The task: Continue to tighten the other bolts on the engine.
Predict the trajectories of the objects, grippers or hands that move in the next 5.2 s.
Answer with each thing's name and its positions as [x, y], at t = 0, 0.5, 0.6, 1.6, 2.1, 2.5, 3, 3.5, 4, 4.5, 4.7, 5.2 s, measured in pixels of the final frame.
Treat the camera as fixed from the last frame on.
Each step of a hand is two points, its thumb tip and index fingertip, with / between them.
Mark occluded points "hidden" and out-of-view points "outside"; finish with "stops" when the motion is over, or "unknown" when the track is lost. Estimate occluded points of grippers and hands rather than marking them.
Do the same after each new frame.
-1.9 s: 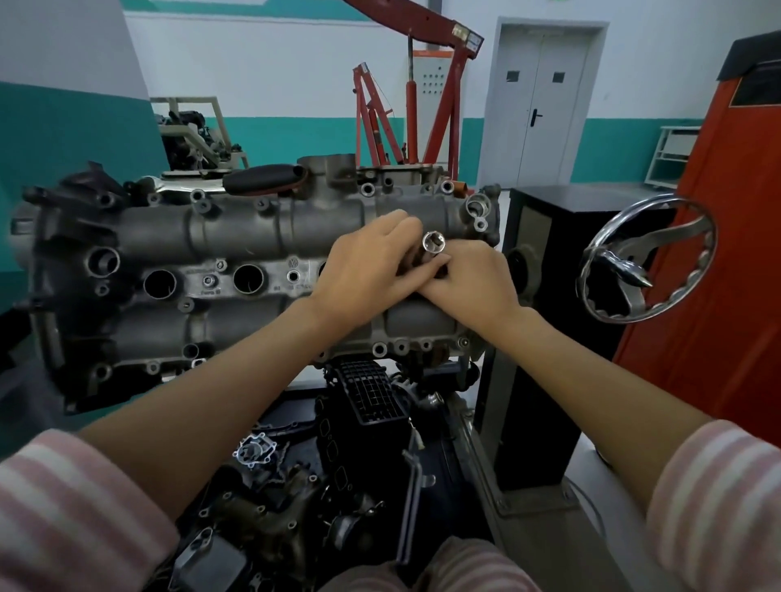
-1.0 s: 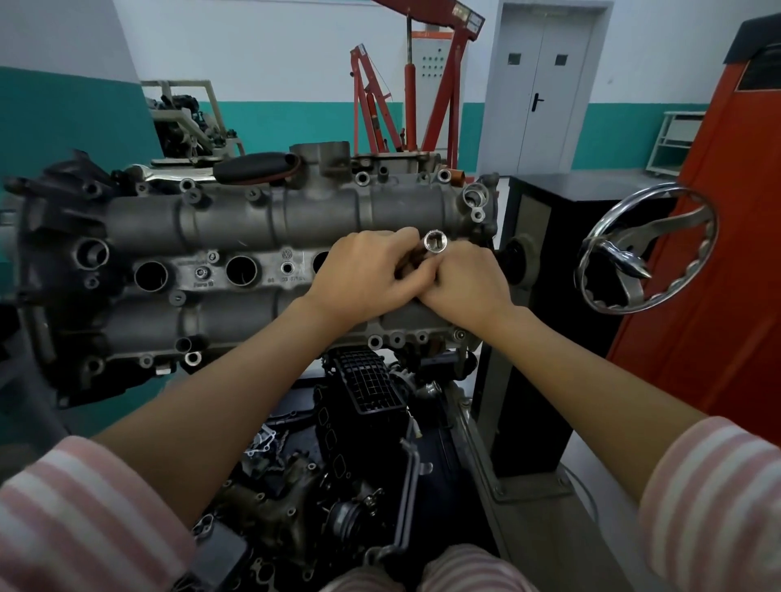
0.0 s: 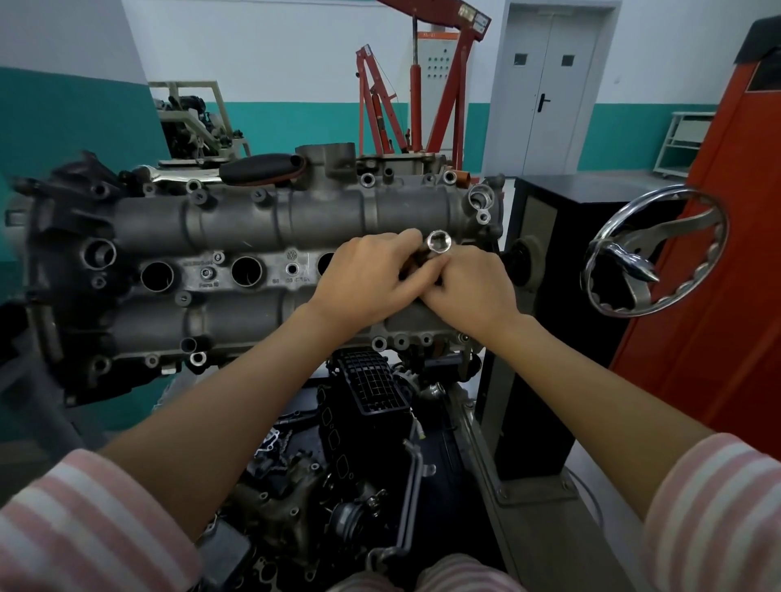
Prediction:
left hand: [449, 251]/[405, 266] [443, 252]/[402, 270] [445, 251]/[406, 263] [438, 248]/[403, 267] [431, 246]/[405, 262] [436, 251]/[407, 253] [444, 249]/[400, 268] [436, 248]/[398, 269] [437, 247]/[406, 256] [438, 252]/[407, 253] [434, 246]/[402, 262] [440, 255]/[406, 257]
right hand: [414, 269]/[426, 285] [413, 267]/[419, 280] [413, 268]/[419, 280] [402, 269]/[416, 276] [404, 267]/[425, 268] [408, 267]/[423, 266] [409, 268]/[422, 281] [403, 264]/[419, 267] [406, 264]/[425, 266] [411, 266]/[429, 265] [405, 266]/[426, 268] [411, 270]/[424, 270]

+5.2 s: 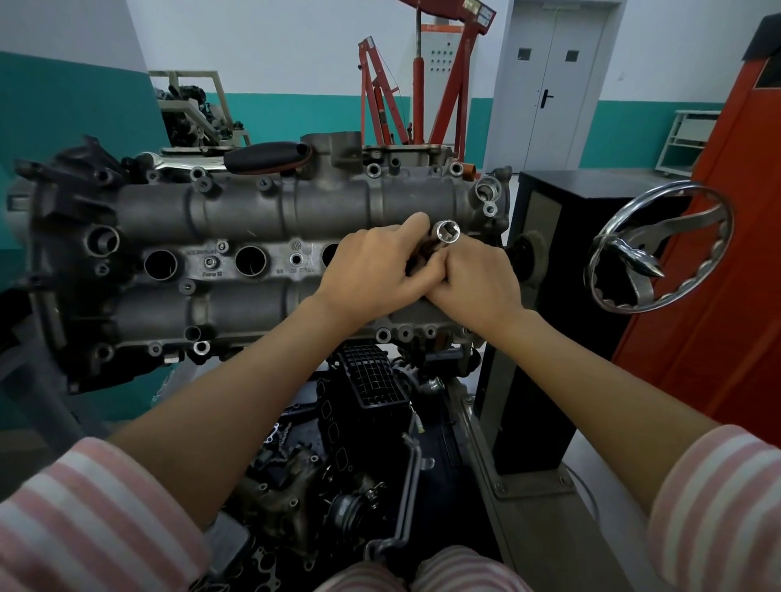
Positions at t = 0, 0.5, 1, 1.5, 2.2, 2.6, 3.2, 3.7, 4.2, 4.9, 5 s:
left hand: [447, 246]/[412, 249] [453, 243]/[407, 265] [440, 237]/[403, 263] [438, 247]/[414, 243] [449, 241]/[413, 249] [428, 256]/[412, 246] [443, 239]/[406, 259] [434, 252]/[414, 245] [433, 255]/[412, 247] [450, 242]/[410, 255] [448, 244]/[413, 253]

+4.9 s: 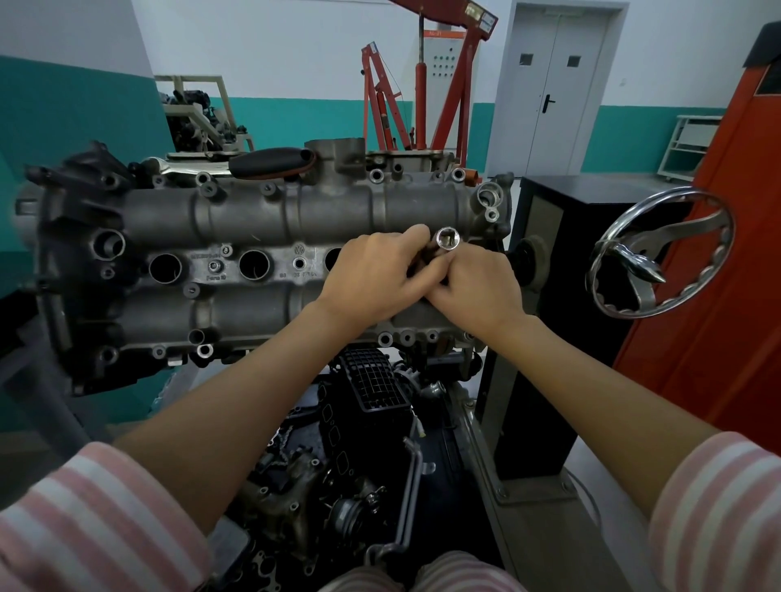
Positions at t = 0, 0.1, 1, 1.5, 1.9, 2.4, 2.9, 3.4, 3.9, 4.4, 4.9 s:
left hand: [452, 247]/[412, 260] [449, 250]/[414, 258] [441, 254]/[418, 251] [432, 260]/[414, 248] [424, 253]/[421, 247] [442, 246]/[421, 244] [450, 245]/[414, 247] [449, 246]/[409, 265] [446, 247]/[405, 270] [441, 241]/[403, 266] [445, 247]/[400, 275]

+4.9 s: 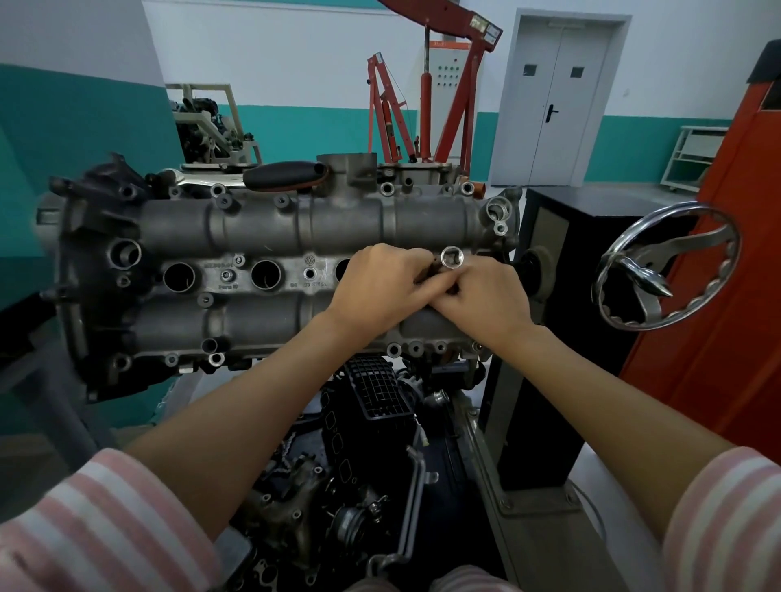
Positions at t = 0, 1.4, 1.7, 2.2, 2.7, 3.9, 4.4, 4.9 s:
left hand: [454, 260]/[409, 286] [447, 260]/[423, 264] [457, 258]/[412, 278] [452, 261]/[405, 286] [454, 256]/[415, 280] stops
right hand: [423, 274]/[431, 288] [424, 274]/[443, 269] [424, 275]/[439, 292] [421, 276]/[449, 292] [417, 276]/[435, 288] stops

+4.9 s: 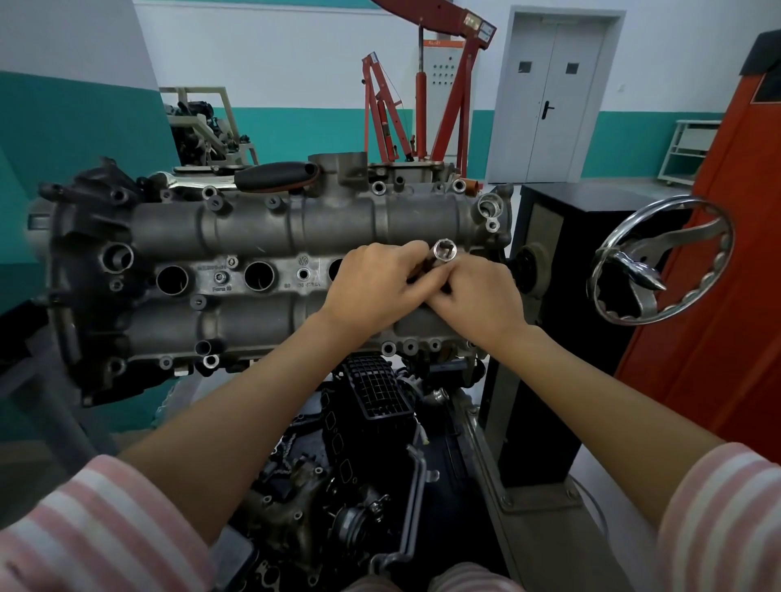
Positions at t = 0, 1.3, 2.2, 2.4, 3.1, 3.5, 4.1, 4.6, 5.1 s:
right hand: [417, 274]/[429, 285] [421, 271]/[438, 264] [415, 273]/[433, 286] [415, 270]/[438, 269] [409, 271]/[427, 272] stops

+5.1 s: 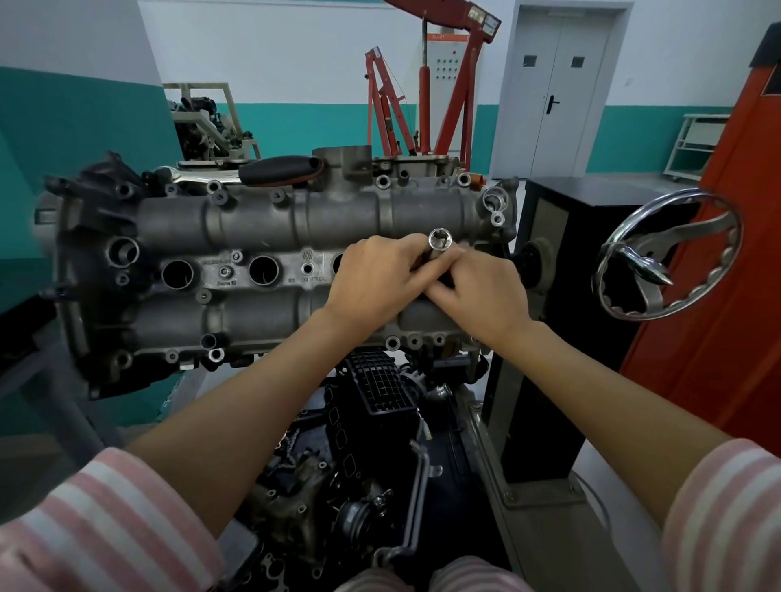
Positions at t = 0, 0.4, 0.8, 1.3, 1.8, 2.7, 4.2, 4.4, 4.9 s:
left hand: [453, 248]/[410, 272] [449, 246]/[420, 258] [450, 247]/[418, 253] [452, 250]/[420, 257] [460, 250]/[419, 263] [450, 250]/[421, 259] [452, 249]/[423, 254] [448, 249]/[408, 277] [448, 245]/[417, 261]

